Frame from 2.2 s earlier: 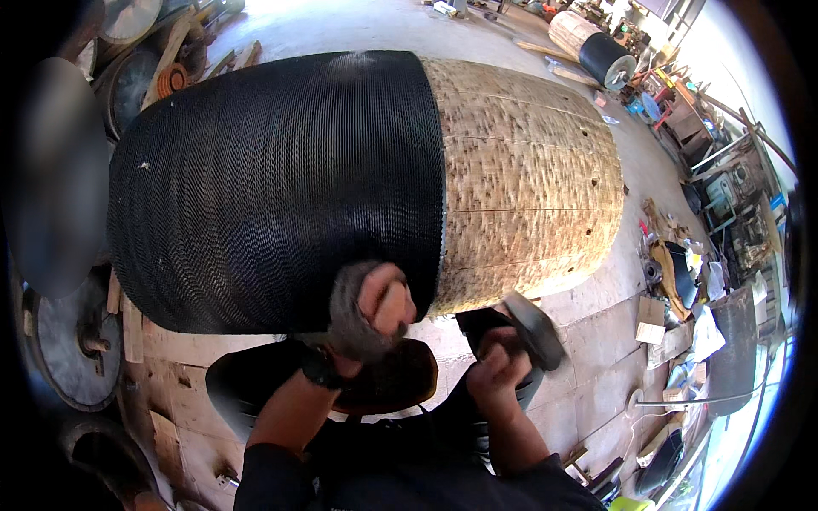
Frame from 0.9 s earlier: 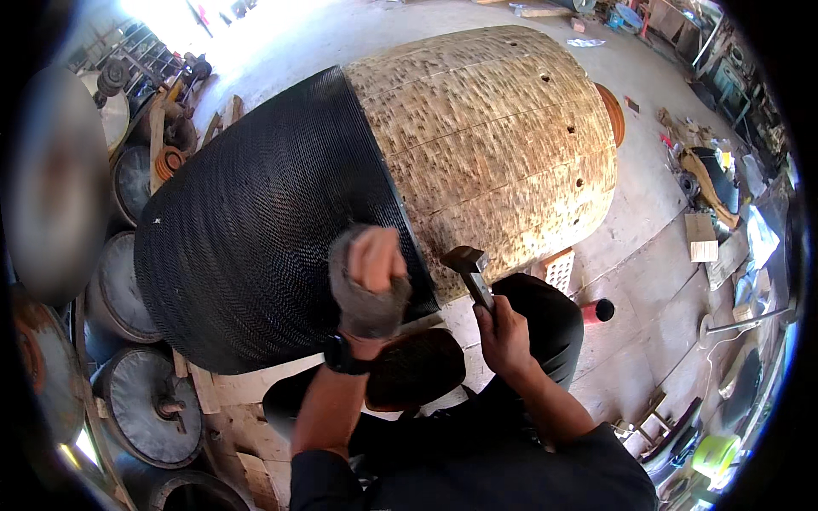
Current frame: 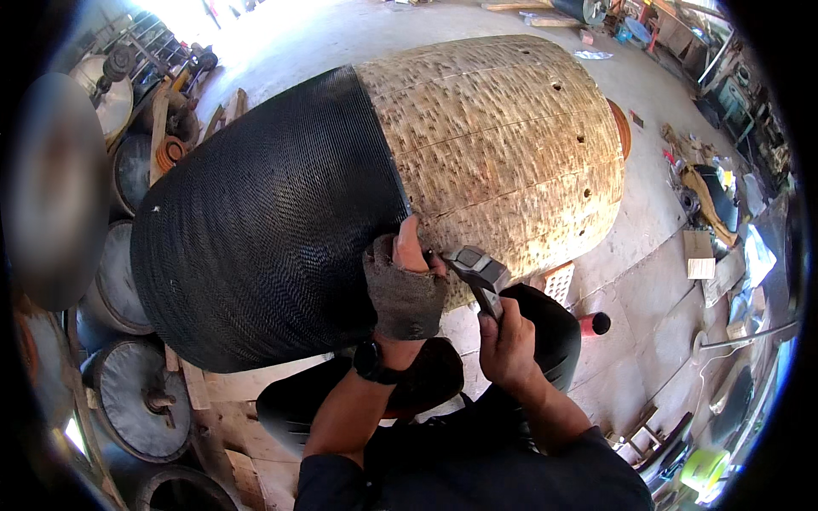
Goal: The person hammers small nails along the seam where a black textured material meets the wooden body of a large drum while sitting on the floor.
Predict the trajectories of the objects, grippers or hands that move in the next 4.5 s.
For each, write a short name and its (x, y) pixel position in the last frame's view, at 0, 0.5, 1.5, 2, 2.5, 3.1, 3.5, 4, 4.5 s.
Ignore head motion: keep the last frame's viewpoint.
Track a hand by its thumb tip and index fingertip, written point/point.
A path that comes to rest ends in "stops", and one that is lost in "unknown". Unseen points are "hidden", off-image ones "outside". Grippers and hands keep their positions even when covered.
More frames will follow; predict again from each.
steel hammer: (482, 281) (477, 279) (537, 306) (478, 272) (548, 345) (481, 299) (475, 304) (472, 309) (514, 324)
large wooden drum half wrapped in black textured material: (377, 201) (377, 201) (377, 201) (370, 199) (377, 207) (386, 224) stops
left hand: (434, 263)/(411, 214) (448, 369)/(447, 349) (426, 350)/(422, 327) (336, 241)/(337, 218) (326, 234)/(328, 207) (432, 308)/(423, 279) (428, 306)/(427, 270) (436, 302)/(427, 259) (447, 361)/(444, 337)
right hand: (479, 312)/(489, 305) (477, 316)/(483, 307) (497, 319)/(492, 320) (483, 312)/(488, 312) (490, 325)/(491, 319) (482, 334)/(490, 333) (479, 340)/(488, 338) (479, 345)/(489, 336) (490, 351)/(498, 336)

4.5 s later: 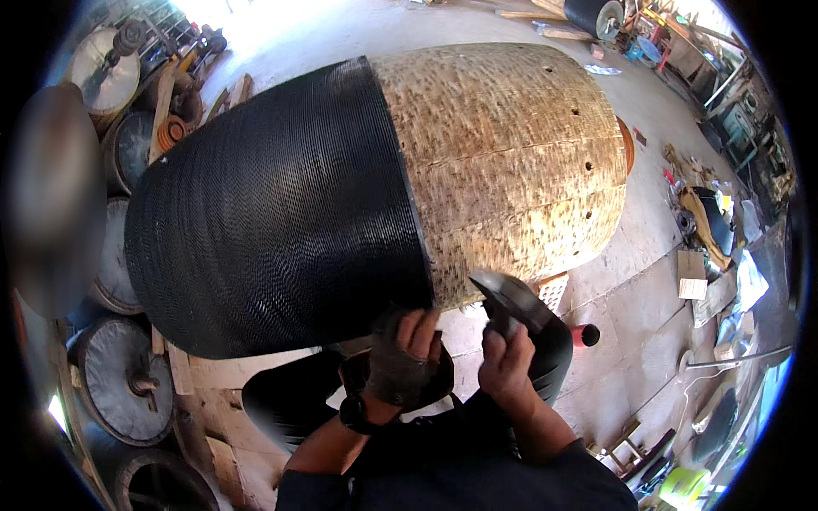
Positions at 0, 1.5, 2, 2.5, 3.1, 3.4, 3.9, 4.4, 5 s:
steel hammer: (507, 304) (475, 285) (526, 325) (480, 303) (473, 314) (469, 315) (472, 317) (466, 318) (474, 316)
large wooden drum half wrapped in black textured material: (377, 195) (366, 197) (370, 197) (375, 204) (382, 216) stops
left hand: (435, 340)/(434, 312) (354, 230)/(354, 209) (352, 230)/(356, 209) (341, 222)/(348, 199) (432, 323)/(431, 305) (431, 317)/(428, 296) (425, 314)/(429, 290) (438, 315)/(432, 277) (439, 387)/(439, 366)
right hand: (481, 331)/(490, 317) (477, 332)/(484, 326) (480, 334)/(488, 329) (473, 337)/(479, 335) (472, 348)/(484, 344) (469, 350)/(480, 348) (472, 352)/(482, 349) (471, 356)/(481, 348) (479, 356)/(490, 353)

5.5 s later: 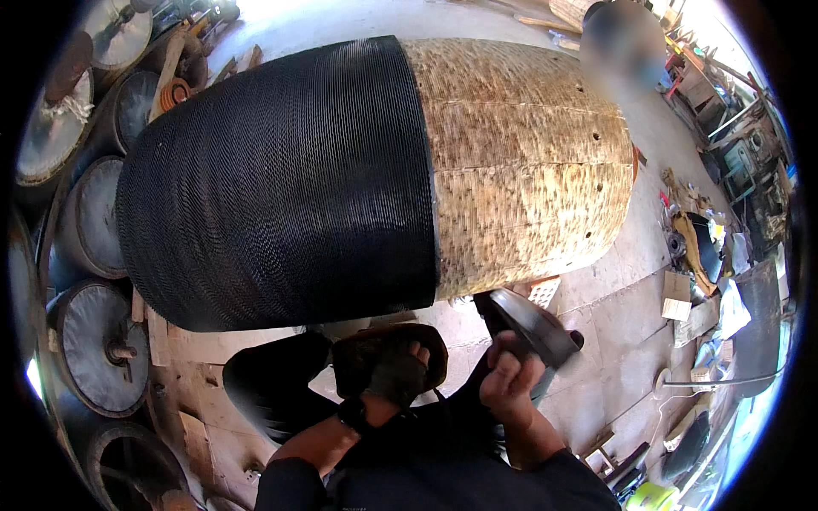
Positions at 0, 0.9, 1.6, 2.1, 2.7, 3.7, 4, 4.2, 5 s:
steel hammer: (528, 331) (467, 283) (473, 283) (519, 353) (472, 310) (482, 312) (479, 313) (470, 305) (495, 325)
large wooden drum half wrapped in black textured material: (378, 180) (378, 178) (380, 183) (385, 195) (388, 208) (388, 208) (388, 208) (388, 208) (381, 207)
left hand: (421, 366)/(423, 353) (378, 246)/(382, 229) (363, 215)/(378, 196) (356, 200)/(368, 180) (437, 305)/(442, 287) (440, 314)/(437, 278) (440, 380)/(441, 365) (437, 386)/(435, 380) (406, 320)/(409, 308)
right hand: (498, 342)/(495, 336) (471, 323)/(483, 324) (473, 323)/(482, 322) (474, 336)/(480, 323) (471, 343)/(481, 345) (483, 349)/(488, 342) (476, 345)/(480, 340) (472, 342)/(476, 341) (481, 353)/(484, 350)

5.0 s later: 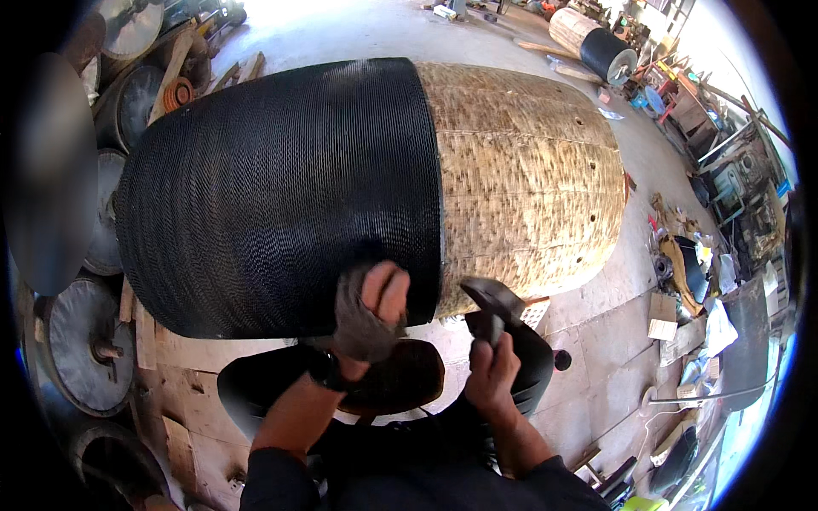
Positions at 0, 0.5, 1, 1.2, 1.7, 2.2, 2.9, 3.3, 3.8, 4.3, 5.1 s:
steel hammer: (492, 308) (496, 308) (499, 306) (470, 307) (475, 317) (470, 313) (493, 332) (539, 364) (474, 314) (548, 365) (473, 315)
large wooden drum half wrapped in black textured material: (377, 195) (379, 195) (382, 203) (387, 212) (384, 218) stops
left hand: (401, 293)/(406, 277) (371, 224)/(388, 201) (369, 215)/(383, 189) (357, 211)/(374, 178) (434, 311)/(446, 284) (442, 304)/(441, 261) (433, 398)/(432, 385) (432, 400)/(431, 387) (430, 385)/(431, 371) (381, 272)/(396, 255) (376, 262)/(396, 241)
right hand: (478, 337)/(481, 335) (473, 336)/(481, 334) (480, 339)/(485, 328) (468, 339)/(481, 332) (473, 349)/(479, 349) (471, 351)/(479, 343) (480, 358)/(484, 348) (502, 372)/(494, 368) (477, 356)/(483, 354) (512, 382)/(499, 373) (472, 352)/(481, 352)

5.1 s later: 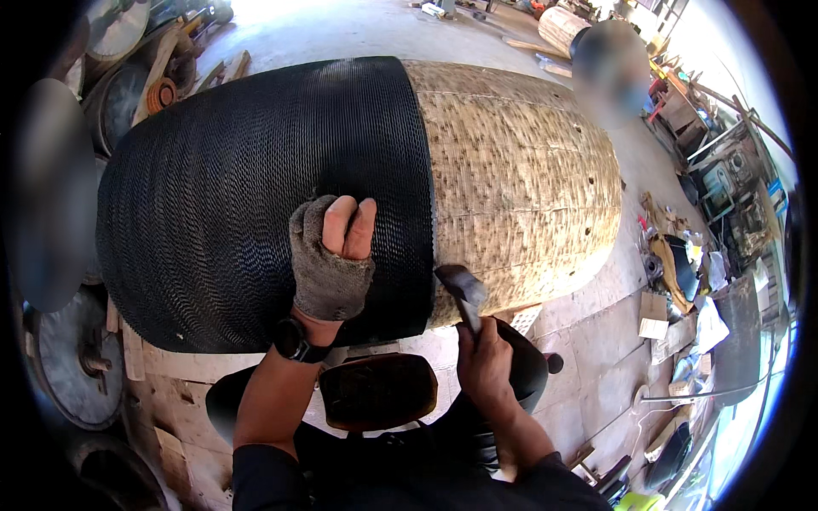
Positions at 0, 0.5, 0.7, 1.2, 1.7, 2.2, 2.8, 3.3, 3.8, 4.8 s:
steel hammer: (464, 295) (465, 318) (465, 323) (461, 326) (460, 329) (500, 343) (530, 361) (466, 318) (510, 350) (478, 336)
left hand: (353, 228)/(375, 200) (342, 194)/(355, 174) (410, 266)/(412, 248) (425, 315)/(435, 288) (439, 318)/(440, 278) (430, 355)/(431, 324) (421, 407)/(418, 389) (425, 399)/(422, 391) (432, 400)/(429, 391) (373, 269)/(388, 249)
right hand: (465, 337)/(474, 337) (463, 350)/(476, 348) (464, 357)/(476, 355) (463, 361)/(471, 359) (464, 361)/(472, 356) (481, 363)/(487, 358) (486, 368)/(482, 367) (468, 358)/(468, 361) (493, 381)/(484, 376) (465, 367)/(474, 360)

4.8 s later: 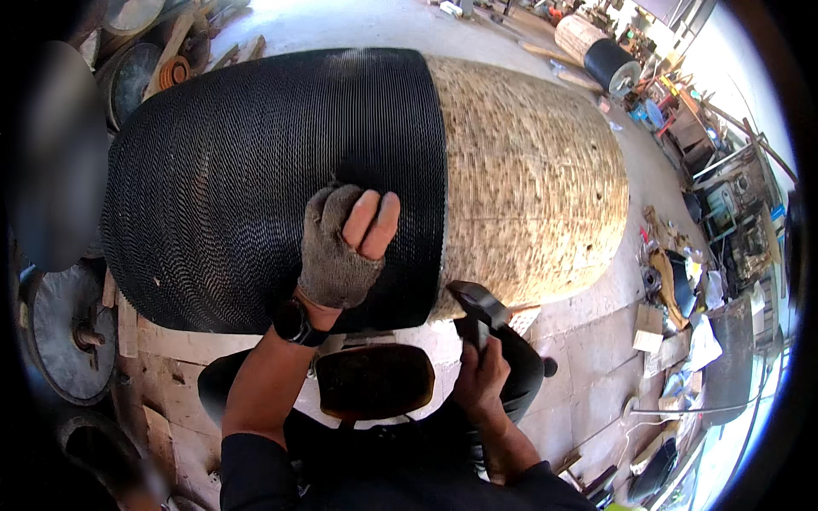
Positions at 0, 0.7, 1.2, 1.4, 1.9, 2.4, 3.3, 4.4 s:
steel hammer: (478, 312) (462, 319) (456, 327) (454, 328) (459, 333) (463, 327) (529, 400) (466, 315)
large wooden drum half wrapped in black textured material: (374, 189) (374, 208) stops
left hand: (374, 225)/(392, 200) (364, 201)/(374, 182) (422, 319)/(439, 297) (422, 320)/(441, 292) (435, 319)/(443, 278) (426, 381)/(431, 363) (412, 390)/(411, 379) (408, 375)/(410, 365)
right hand: (462, 344)/(472, 337) (455, 350)/(468, 350) (457, 360)/(465, 363) (455, 360)/(463, 362) (459, 364)/(468, 361) (461, 365)/(470, 360) (479, 381)/(475, 372) (462, 357)/(459, 362)

